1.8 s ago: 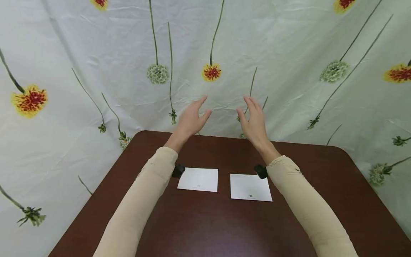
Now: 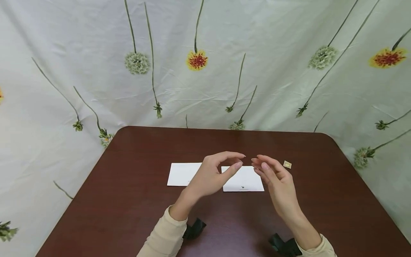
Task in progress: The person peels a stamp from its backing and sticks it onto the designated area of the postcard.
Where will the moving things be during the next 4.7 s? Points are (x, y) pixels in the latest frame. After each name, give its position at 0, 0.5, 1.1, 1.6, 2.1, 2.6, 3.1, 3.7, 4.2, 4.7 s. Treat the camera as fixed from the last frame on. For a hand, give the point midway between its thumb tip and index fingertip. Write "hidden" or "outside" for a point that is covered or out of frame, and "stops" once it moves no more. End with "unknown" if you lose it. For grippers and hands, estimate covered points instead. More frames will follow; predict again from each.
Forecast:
green stamp: (286, 179) (286, 179) (286, 179) (286, 179) (286, 179) (286, 176) (290, 176) (287, 174) (274, 176) (263, 176)
left hand: (235, 161) (251, 174) (260, 180) (259, 179) (258, 177) (257, 176) (254, 174) (254, 175) (255, 175) (255, 179)
right hand: (251, 160) (270, 165) (291, 168) (293, 174) (287, 177) (282, 178) (284, 178) (283, 175) (272, 180) (260, 177)

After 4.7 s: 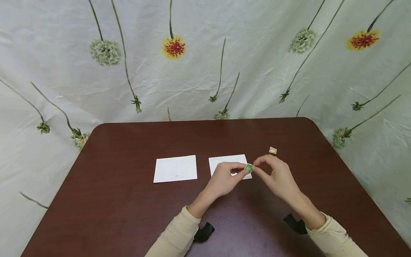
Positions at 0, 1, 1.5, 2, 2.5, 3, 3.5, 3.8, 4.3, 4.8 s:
green stamp: (249, 168) (240, 164) (237, 160) (233, 156) (232, 151) (224, 151) stops
left hand: (241, 170) (233, 164) (227, 160) (224, 157) (221, 150) (217, 150) stops
right hand: (246, 167) (228, 164) (227, 161) (226, 158) (226, 153) (220, 152) stops

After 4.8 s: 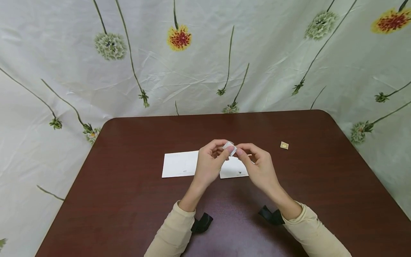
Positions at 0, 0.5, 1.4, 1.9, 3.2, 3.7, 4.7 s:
right hand: (227, 150) (225, 148) (221, 144) (221, 144) (222, 143) stops

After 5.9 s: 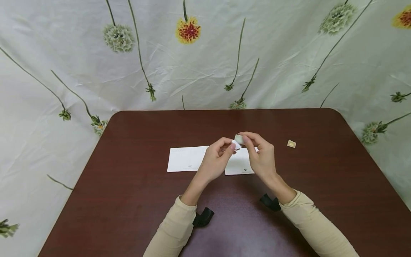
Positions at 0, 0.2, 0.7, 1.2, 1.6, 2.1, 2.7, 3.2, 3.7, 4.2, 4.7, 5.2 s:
green stamp: (239, 139) (239, 139) (240, 139) (243, 142) (241, 146) (238, 147) (238, 149) (237, 149) (236, 149) (234, 150) (235, 148) (231, 146)
white stamp backing paper: (236, 145) (236, 145) (237, 147) (226, 144) (200, 143) (175, 138) (154, 140) (142, 148) (137, 150) (132, 151) (130, 152) (126, 154)
left hand: (228, 146) (228, 146) (227, 148) (217, 148) (191, 148) (167, 143) (146, 144) (134, 150) (129, 153) (122, 153) (129, 137) (169, 146)
right hand: (233, 136) (233, 136) (234, 135) (237, 139) (234, 144) (232, 145) (231, 146) (231, 147) (229, 148) (227, 147) (230, 147) (226, 145)

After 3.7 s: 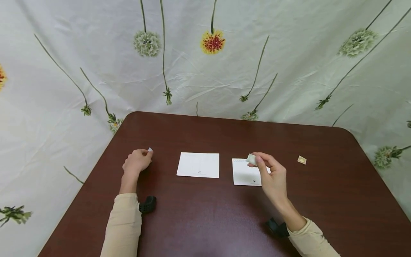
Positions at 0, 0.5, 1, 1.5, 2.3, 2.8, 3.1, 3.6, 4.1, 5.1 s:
green stamp: (252, 158) (250, 159) (250, 157) (247, 155) (236, 158) (231, 156) (231, 159) (231, 162) (231, 160) (226, 165)
left hand: (143, 152) (136, 152) (147, 137) (188, 149) (225, 164) (221, 159) (219, 160) (219, 160) (219, 160) (217, 163)
right hand: (245, 157) (243, 156) (245, 156) (242, 153) (230, 156) (223, 161) (223, 162) (222, 161) (221, 161) (219, 163)

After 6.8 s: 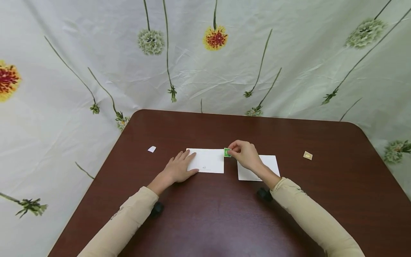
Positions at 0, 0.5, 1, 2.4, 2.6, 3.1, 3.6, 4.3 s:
green stamp: (227, 153) (221, 154) stops
right hand: (220, 151) (214, 152) (212, 152) (211, 152) (211, 152) (211, 150) (211, 147) (210, 144)

